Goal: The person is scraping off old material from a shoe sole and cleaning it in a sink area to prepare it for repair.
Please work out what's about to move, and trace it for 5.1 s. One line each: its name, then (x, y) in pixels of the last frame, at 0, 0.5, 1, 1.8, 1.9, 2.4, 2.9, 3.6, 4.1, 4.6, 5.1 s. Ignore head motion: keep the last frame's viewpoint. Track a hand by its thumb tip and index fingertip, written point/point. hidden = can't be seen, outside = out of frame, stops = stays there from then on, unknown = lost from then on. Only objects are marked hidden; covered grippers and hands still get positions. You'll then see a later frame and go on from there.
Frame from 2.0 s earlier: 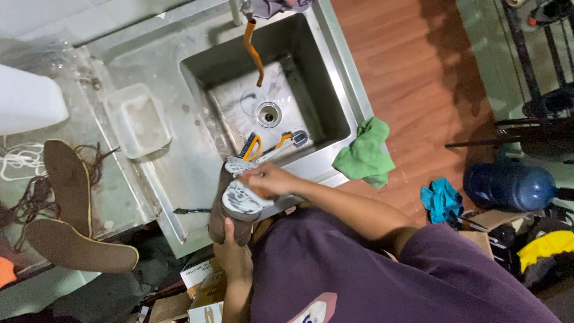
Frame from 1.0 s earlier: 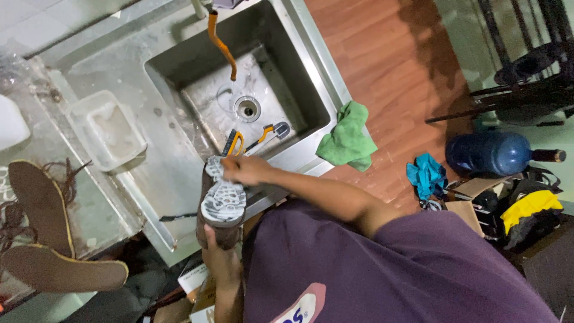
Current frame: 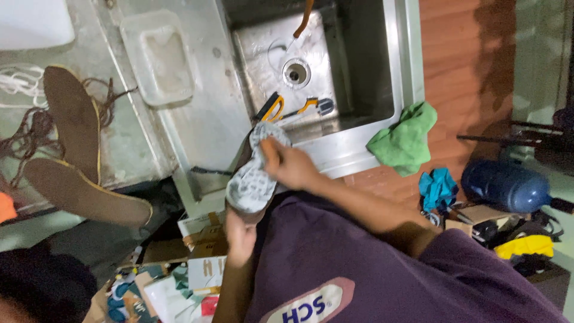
brown shoe with soapy patterned sole: (254, 175) (252, 172) (253, 175) (257, 166) (259, 162) (249, 164) (253, 164) (258, 162) (255, 163) (259, 170) (261, 170)
wooden scrub brush: (270, 154) (289, 133) (277, 116) (273, 149) (278, 140) (268, 148) (275, 150) (288, 151) (295, 183) (291, 165) (285, 145)
left hand: (231, 195)/(241, 196) (228, 187)/(234, 188) (222, 196)/(222, 197) (234, 175)/(231, 177) (235, 172)/(232, 174) (230, 168)/(220, 167) (234, 169)/(223, 169) (259, 158)/(238, 158) (251, 156)/(237, 157) (249, 172)/(235, 181) (239, 182)/(234, 187)
right hand: (263, 155)/(270, 143) (284, 140)/(288, 134) (268, 112)/(273, 118) (275, 155)/(269, 143) (281, 152)/(270, 128) (271, 159)/(257, 136) (278, 160)/(266, 136) (289, 162)/(276, 126) (296, 189)/(281, 156) (292, 168)/(277, 145) (277, 147)/(279, 135)

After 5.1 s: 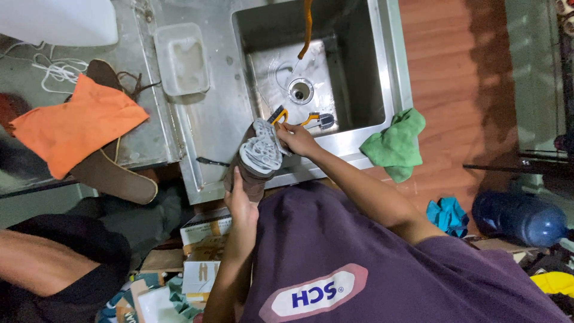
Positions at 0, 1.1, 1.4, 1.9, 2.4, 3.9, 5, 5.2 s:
brown shoe with soapy patterned sole: (258, 158) (254, 157) (255, 172) (249, 174) (250, 176) (246, 147) (243, 145) (241, 146)
wooden scrub brush: (281, 136) (280, 119) (282, 122) (278, 124) (281, 129) (274, 143) (272, 150) (252, 110)
left hand: (236, 163)/(233, 175) (222, 170)/(232, 173) (228, 192)/(238, 192) (232, 187)/(238, 188) (234, 181)/(234, 183) (229, 149)/(220, 154) (240, 143)/(229, 145) (240, 140)/(226, 142)
right hand: (273, 134)/(277, 129) (266, 122)/(280, 124) (273, 126)/(279, 122) (272, 121)/(275, 130) (277, 121)/(276, 125) (276, 145)/(269, 128) (271, 154)/(260, 121) (253, 124)/(244, 96)

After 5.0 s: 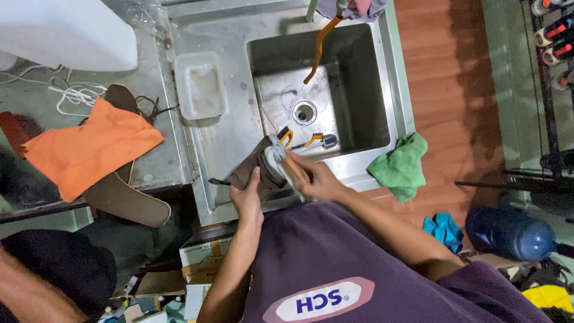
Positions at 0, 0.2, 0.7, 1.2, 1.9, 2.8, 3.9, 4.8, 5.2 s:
brown shoe with soapy patterned sole: (261, 168) (259, 169) (261, 175) (266, 173) (260, 176) (264, 176) (258, 175) (260, 181) (263, 180)
wooden scrub brush: (293, 172) (273, 135) (290, 174) (299, 173) (289, 181) (293, 176) (286, 178) (285, 166) (290, 164)
left hand: (260, 166)/(246, 168) (260, 163)/(243, 165) (251, 167)/(239, 174) (256, 176)/(244, 177) (252, 173)/(240, 176) (248, 180)/(240, 180) (244, 175)/(238, 180) (244, 188)/(237, 186) (247, 188)/(237, 187)
right hand: (292, 177)/(282, 145) (275, 148)/(265, 121) (286, 170)/(271, 145) (295, 177)/(279, 150) (287, 180)/(273, 151) (294, 180)/(278, 152) (291, 180)/(269, 154) (287, 177)/(272, 149) (291, 169)/(277, 149)

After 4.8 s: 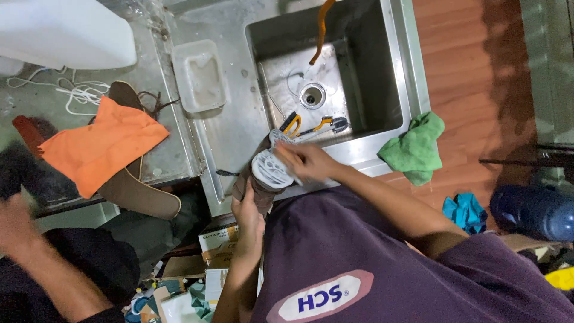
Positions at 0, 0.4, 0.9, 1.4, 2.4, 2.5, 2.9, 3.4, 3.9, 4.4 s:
wooden scrub brush: (290, 158) (295, 156) (283, 143) (293, 157) (294, 157) (300, 140) (297, 127) (287, 132) (282, 143) (278, 135)
left hand: (250, 180)/(244, 178) (252, 180)/(243, 179) (251, 180)/(243, 178) (253, 183)/(255, 183) (241, 192)/(245, 188) (240, 194)/(243, 191) (239, 191)/(241, 188) (236, 192)/(239, 190) (238, 187)/(237, 186) (242, 177)/(237, 177)
right hand: (292, 169)/(276, 141) (296, 160)/(281, 140) (284, 149)/(275, 131) (292, 144)/(290, 137) (287, 147)/(291, 149) (289, 144)/(297, 142) (286, 134)/(295, 142) (281, 130)/(285, 138) (286, 148)/(275, 132) (279, 149)/(274, 132)

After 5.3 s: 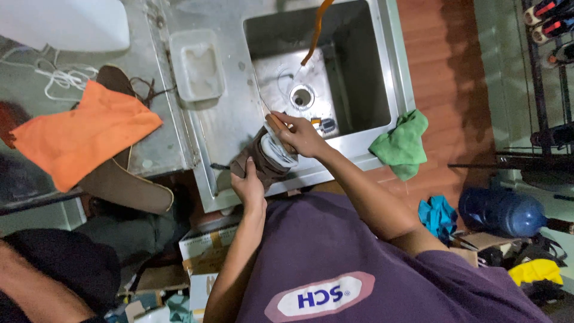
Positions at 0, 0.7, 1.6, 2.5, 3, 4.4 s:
brown shoe with soapy patterned sole: (266, 158) (271, 155) (272, 162) (263, 166) (267, 166) (271, 171)
wooden scrub brush: (280, 131) (281, 124) (265, 127) (286, 167) (292, 175) (278, 142)
left hand: (250, 153)/(238, 157) (258, 149)/(250, 151) (255, 163)/(240, 172) (246, 167)/(233, 178) (246, 169)/(235, 176) (250, 177)/(241, 178)
right hand: (280, 131)/(273, 111) (285, 134)/(274, 110) (270, 140)/(257, 119) (286, 167)/(265, 141) (294, 177)/(272, 149) (279, 145)/(267, 129)

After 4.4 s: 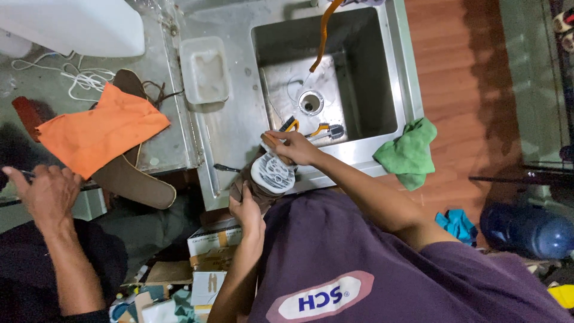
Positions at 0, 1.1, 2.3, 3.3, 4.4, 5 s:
brown shoe with soapy patterned sole: (267, 176) (264, 164) (263, 182) (261, 187) (261, 171) (260, 169)
wooden scrub brush: (276, 147) (289, 131) (291, 150) (287, 125) (275, 151) (285, 163)
left hand: (246, 180)/(238, 180) (234, 175)/(229, 177) (251, 197)/(261, 195) (237, 202)/(240, 202) (237, 171)/(232, 171) (240, 165)/(234, 169)
right hand: (276, 150)/(266, 135) (275, 132)/(285, 133) (288, 144)/(289, 132) (278, 127)/(285, 138) (282, 152)/(275, 142) (280, 156)/(273, 139)

